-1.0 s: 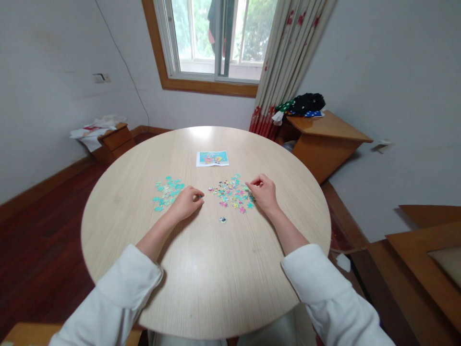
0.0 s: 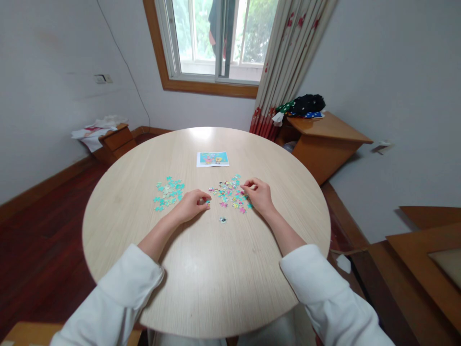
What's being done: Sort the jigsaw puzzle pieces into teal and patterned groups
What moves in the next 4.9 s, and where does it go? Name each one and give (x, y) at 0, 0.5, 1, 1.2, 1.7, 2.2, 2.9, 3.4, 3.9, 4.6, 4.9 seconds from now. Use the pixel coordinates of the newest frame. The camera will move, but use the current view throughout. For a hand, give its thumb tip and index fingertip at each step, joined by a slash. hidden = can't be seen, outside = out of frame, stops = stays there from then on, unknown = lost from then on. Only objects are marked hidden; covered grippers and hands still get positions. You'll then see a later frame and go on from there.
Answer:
teal and pink puzzle piece: (208, 202) (207, 202) (212, 213) stops
pink puzzle piece: (223, 204) (223, 204) (223, 204) (223, 204) (223, 204) (223, 203) (222, 204) (224, 203) (218, 210) (219, 214) (219, 214)
purple patterned puzzle piece: (211, 189) (211, 189) (211, 189) (211, 191) (207, 192) (206, 198) (208, 201) (208, 202) (210, 206) (214, 214) hidden
left hand: (209, 206)/(211, 200) (209, 204)/(210, 201) (217, 215)/(213, 214) (210, 197)/(214, 199) (205, 196)/(210, 196) (203, 199)/(206, 199) (205, 202)/(211, 201) (207, 203)/(210, 201) (208, 206)/(212, 207) (211, 213)/(212, 215) (214, 209)/(220, 212)
right hand: (240, 184)/(244, 188) (246, 183)/(247, 184) (244, 183)/(245, 185) (241, 185)/(242, 186) (234, 191)/(230, 192) (223, 205)/(221, 203) (223, 207)/(219, 205) (225, 204)/(225, 204) (220, 212)/(221, 212) (243, 190)/(237, 190) (244, 192)/(239, 193)

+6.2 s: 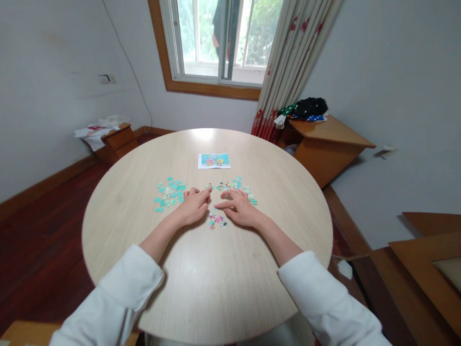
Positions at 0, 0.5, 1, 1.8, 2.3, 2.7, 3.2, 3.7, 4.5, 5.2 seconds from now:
left hand: (204, 204)/(214, 196) (213, 207)/(214, 216) (212, 204)/(221, 202) (211, 205)/(216, 212) (213, 209)/(220, 213) (213, 208)/(221, 213) (214, 208)/(219, 213) (214, 209)/(219, 216) (204, 202)/(205, 207) (204, 199)/(207, 208)
right hand: (225, 208)/(215, 209) (242, 193)/(233, 192) (236, 199)/(226, 193) (236, 200)/(226, 198) (242, 193)/(233, 199) (244, 197)/(239, 206) (235, 205)/(231, 212) (232, 204)/(223, 201) (247, 191)/(240, 194) (246, 192)/(238, 197)

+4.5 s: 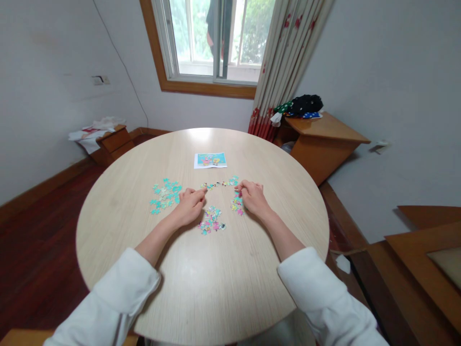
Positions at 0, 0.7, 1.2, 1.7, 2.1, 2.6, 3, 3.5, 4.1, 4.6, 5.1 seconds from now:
left hand: (201, 202)/(202, 208) (201, 200)/(203, 208) (198, 197)/(202, 200) (202, 202)/(207, 207) (203, 200)/(210, 199) (203, 199)/(205, 204) (203, 204)/(215, 200) (200, 201)/(206, 205) (210, 211)/(220, 212) (214, 215)/(222, 218) (209, 208)/(216, 212)
right hand: (244, 190)/(237, 193) (243, 191)/(235, 196) (235, 197)/(227, 198) (237, 196)/(230, 196) (234, 197)/(226, 195) (220, 195)/(214, 198) (236, 190)/(229, 190) (237, 187)/(233, 193) (239, 192)/(232, 194) (240, 188)/(233, 188) (237, 188)/(236, 193)

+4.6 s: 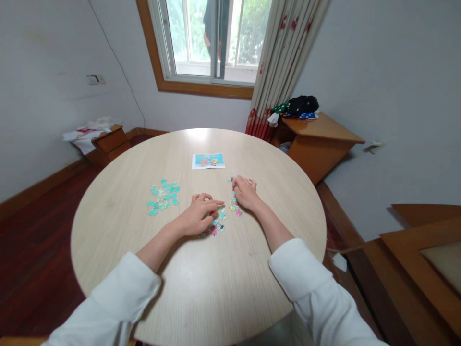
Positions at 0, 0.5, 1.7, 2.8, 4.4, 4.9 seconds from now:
right hand: (238, 189)/(231, 188) (235, 188)/(234, 193) (244, 199)/(245, 206) (245, 215)/(247, 220) unknown

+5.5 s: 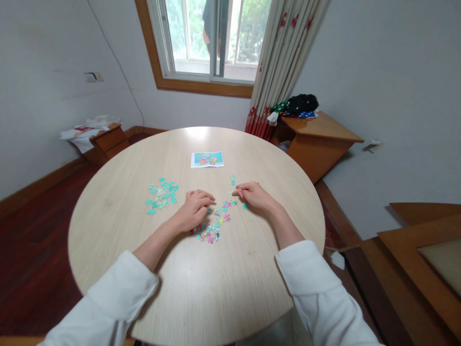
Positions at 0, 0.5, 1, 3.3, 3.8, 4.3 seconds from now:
left hand: (205, 207)/(215, 210) (204, 204)/(210, 208) (189, 194)/(192, 199) (187, 192)/(192, 194) stops
right hand: (240, 195)/(242, 200) (228, 189)/(219, 194) (241, 185)/(233, 185) (239, 193)/(237, 199) (256, 192)/(254, 196) (252, 193)/(246, 185)

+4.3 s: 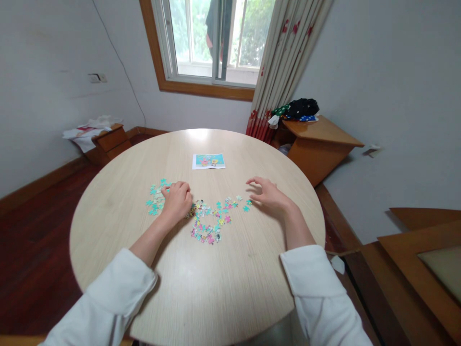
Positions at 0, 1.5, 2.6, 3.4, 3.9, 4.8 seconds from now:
pile of patterned puzzle pieces: (212, 221) (212, 218) (231, 206) (239, 202) (242, 193) (250, 190)
left hand: (186, 193)/(192, 194) (209, 235)/(197, 210) (238, 207)/(224, 193) (189, 184)/(191, 175) (188, 189)/(182, 180) (193, 193)/(185, 184)
right hand: (253, 195)/(247, 187) (229, 195)/(229, 181) (241, 189)/(236, 182) (206, 232)/(207, 207) (222, 198)/(223, 186) (218, 195)/(222, 184)

